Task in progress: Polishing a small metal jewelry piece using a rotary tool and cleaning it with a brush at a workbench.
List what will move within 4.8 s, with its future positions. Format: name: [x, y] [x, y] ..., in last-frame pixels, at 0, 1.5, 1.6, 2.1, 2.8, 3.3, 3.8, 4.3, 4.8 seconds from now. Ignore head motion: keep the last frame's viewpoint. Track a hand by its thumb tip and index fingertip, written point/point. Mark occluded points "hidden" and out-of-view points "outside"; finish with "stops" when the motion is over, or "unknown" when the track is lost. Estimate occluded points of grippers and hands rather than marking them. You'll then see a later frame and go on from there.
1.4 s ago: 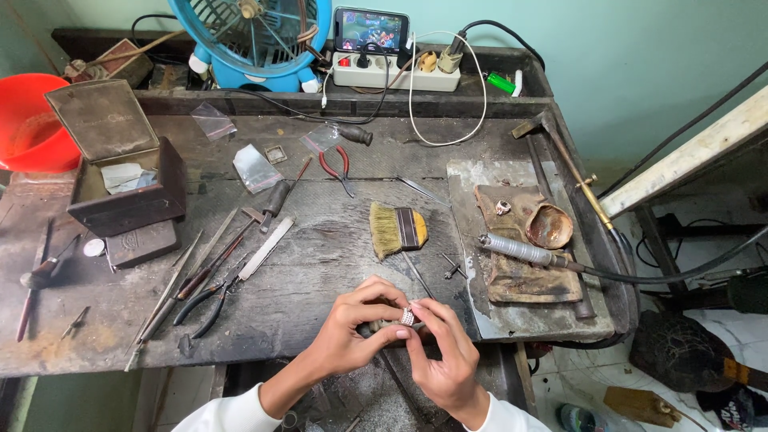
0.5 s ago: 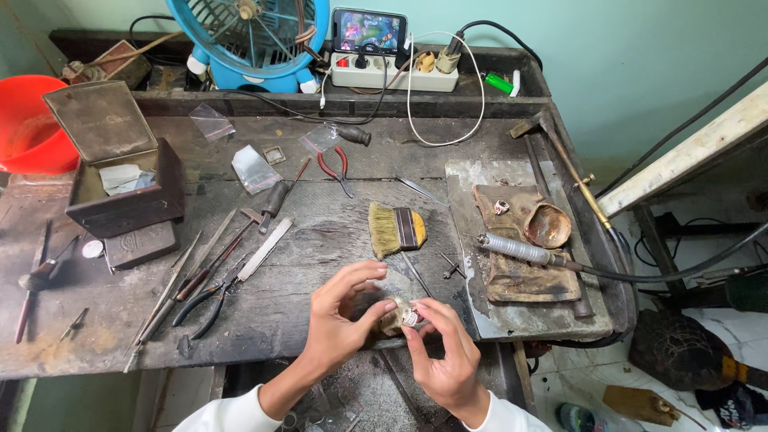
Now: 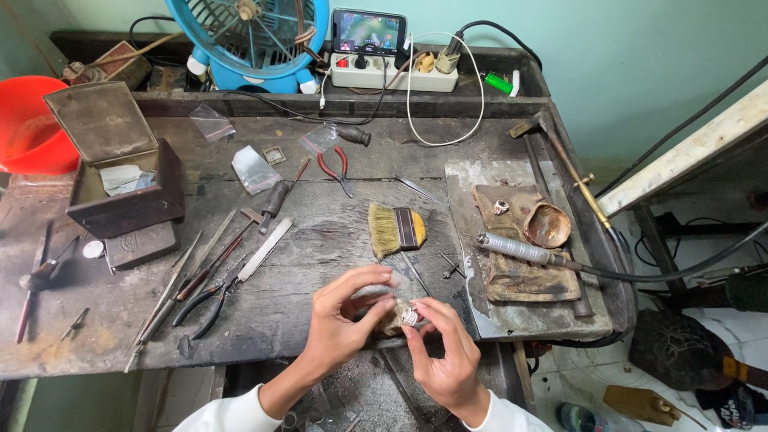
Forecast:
left hand: [393, 302]/[392, 281] [400, 309]/[394, 287] [399, 307]/[395, 287] [398, 307]/[394, 285] [398, 307]/[395, 285] [397, 303]/[393, 284] [400, 313]/[396, 292] [404, 321]/[398, 301] [404, 321]/[403, 307]

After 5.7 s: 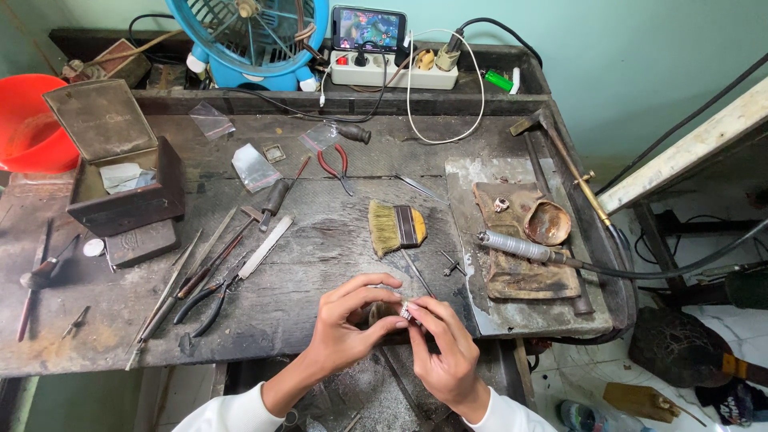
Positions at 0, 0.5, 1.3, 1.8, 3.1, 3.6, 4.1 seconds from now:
left hand: [406, 317]/[399, 301] [405, 319]/[399, 302] [406, 321]/[400, 301] [406, 323]/[400, 302] [403, 329]/[400, 300] stops

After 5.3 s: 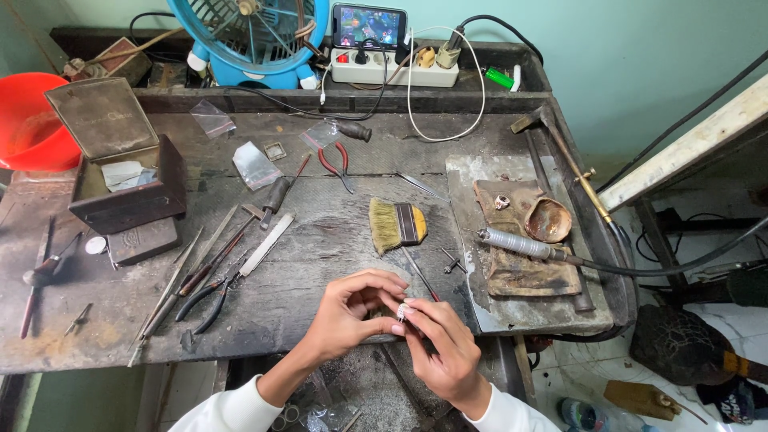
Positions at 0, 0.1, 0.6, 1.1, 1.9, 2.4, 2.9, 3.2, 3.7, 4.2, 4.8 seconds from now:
right hand: [404, 323]/[406, 312] [405, 323]/[406, 312] [403, 323]/[404, 312] [404, 323]/[404, 312] [403, 324]/[406, 313] [403, 324]/[408, 312] [405, 321]/[408, 311] [406, 321]/[409, 310] [406, 322]/[410, 307] [410, 320]/[438, 298] [407, 318]/[423, 299]

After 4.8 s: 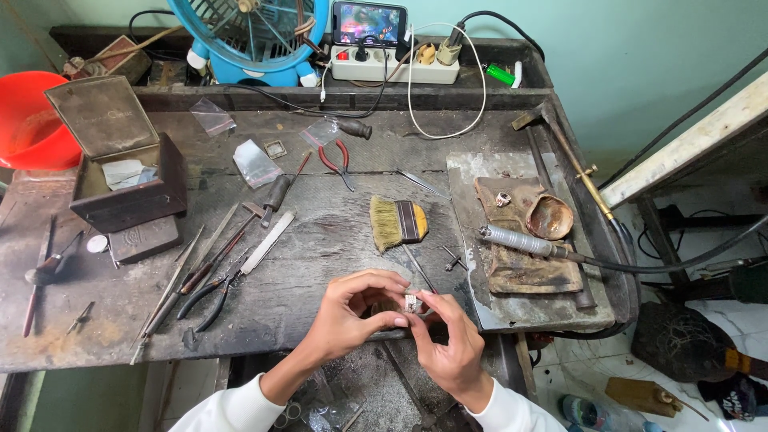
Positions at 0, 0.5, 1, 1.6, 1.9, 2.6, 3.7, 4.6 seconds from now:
small silver patterned ring: [412, 304] [409, 305] [397, 290] [390, 277] stops
left hand: [407, 319]/[404, 297] [407, 318]/[408, 297] [400, 302]/[399, 285] [393, 289]/[391, 266] [394, 290]/[392, 265] [396, 292]/[393, 267] stops
right hand: [408, 316]/[424, 296] [408, 314]/[421, 298] [490, 262]/[515, 249] [511, 246]/[523, 234] [510, 251]/[525, 236] stops

